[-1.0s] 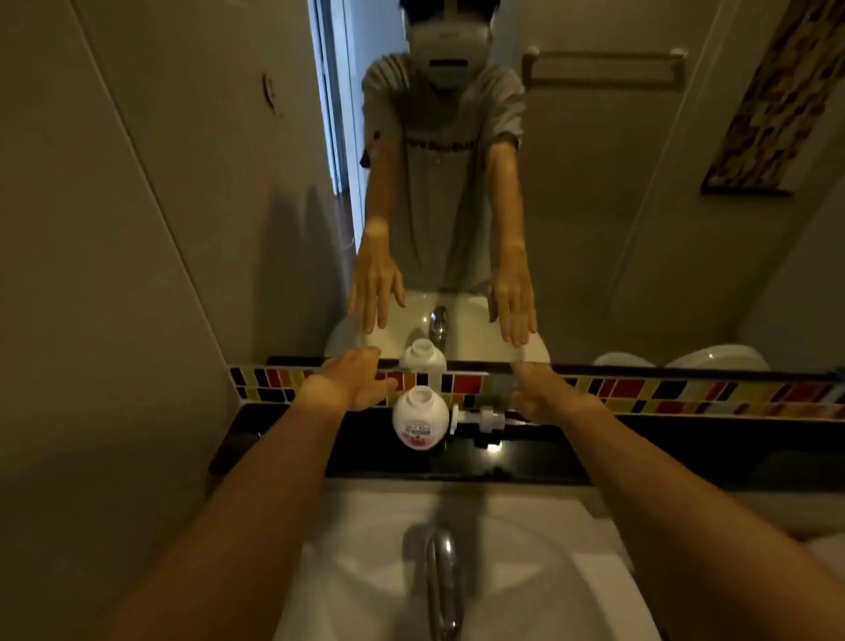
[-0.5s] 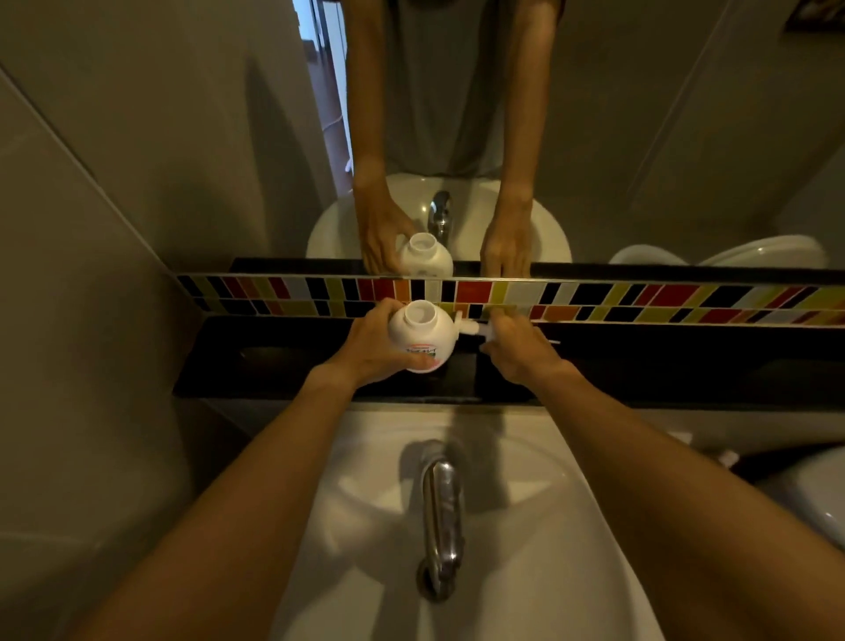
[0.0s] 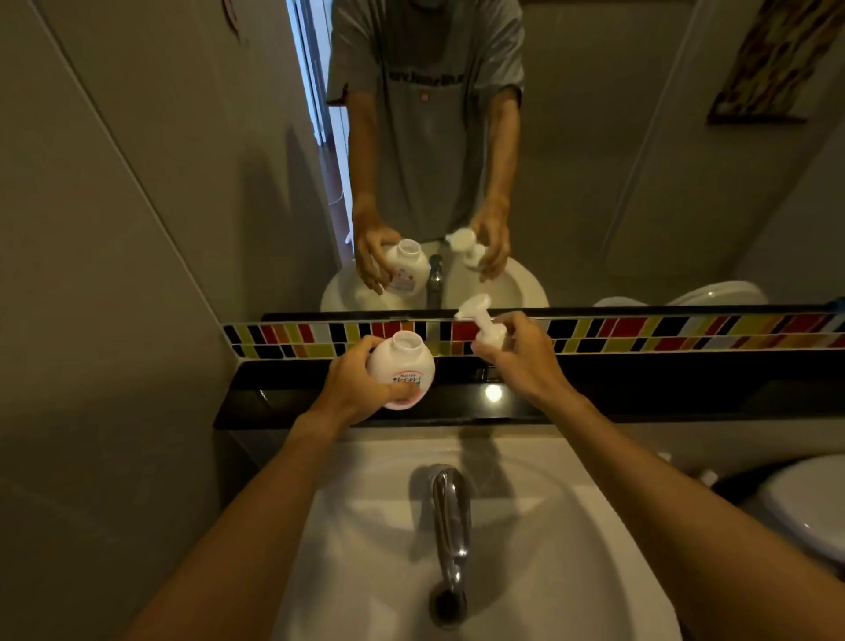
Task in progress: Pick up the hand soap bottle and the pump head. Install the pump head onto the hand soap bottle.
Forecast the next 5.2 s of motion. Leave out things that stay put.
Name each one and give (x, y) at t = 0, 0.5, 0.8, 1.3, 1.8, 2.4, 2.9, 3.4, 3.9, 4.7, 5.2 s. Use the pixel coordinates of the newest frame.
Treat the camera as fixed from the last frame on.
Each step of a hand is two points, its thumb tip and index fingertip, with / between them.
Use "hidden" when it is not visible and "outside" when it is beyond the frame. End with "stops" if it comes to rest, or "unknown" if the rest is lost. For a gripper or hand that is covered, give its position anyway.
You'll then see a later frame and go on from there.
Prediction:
white hand soap bottle: (401, 370) (453, 447) (467, 437) (466, 428) (434, 373) (430, 389) (435, 381) (449, 383) (449, 388) (448, 384) (434, 371)
white soap pump head: (487, 329) (514, 340) (506, 360) (507, 367) (473, 338) (466, 315) (451, 298) (471, 297) (467, 298) (483, 301) (466, 296)
left hand: (416, 390)/(393, 352) (473, 468)/(442, 408) (491, 456)/(457, 398) (498, 441)/(465, 385) (454, 403)/(421, 340) (454, 391)/(424, 343) (466, 370)/(428, 331) (478, 374)/(448, 337) (475, 380)/(447, 337) (490, 377)/(450, 326) (474, 370)/(425, 319)
right hand: (474, 344)/(488, 327) (502, 335)/(493, 330) (491, 361)/(486, 357) (484, 376)/(486, 367) (463, 360)/(454, 343) (465, 343)/(452, 323) (459, 311)/(459, 316) (454, 310)/(450, 299) (463, 319)/(450, 303) (439, 302)/(460, 294) (437, 305)/(461, 293)

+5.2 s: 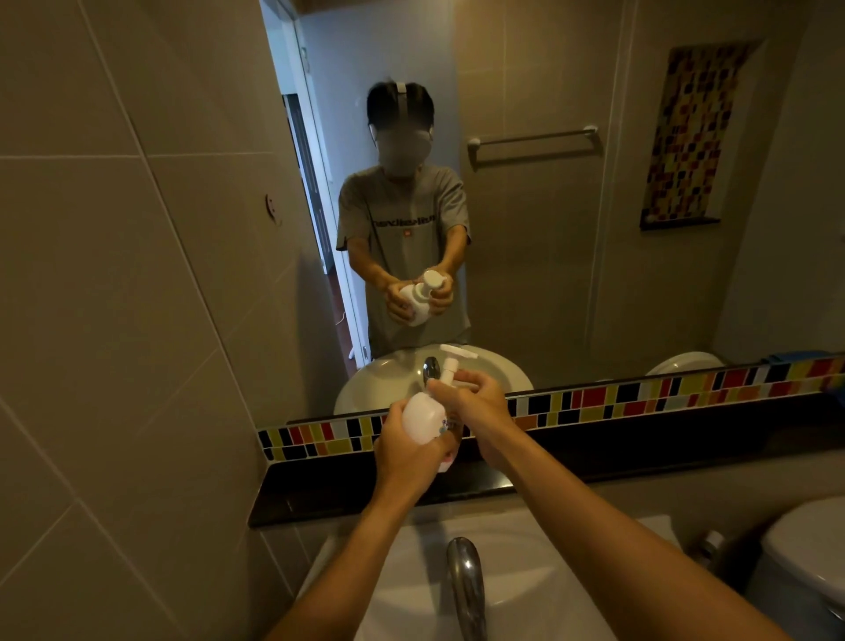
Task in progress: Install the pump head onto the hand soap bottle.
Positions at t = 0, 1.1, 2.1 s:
white hand soap bottle: (430, 427) (441, 436) (445, 444)
left hand: (460, 427)/(422, 396) (457, 429)/(439, 413) (455, 440)/(447, 416)
right hand: (429, 384)/(446, 376) (445, 374)/(434, 381) (454, 344)/(428, 362)

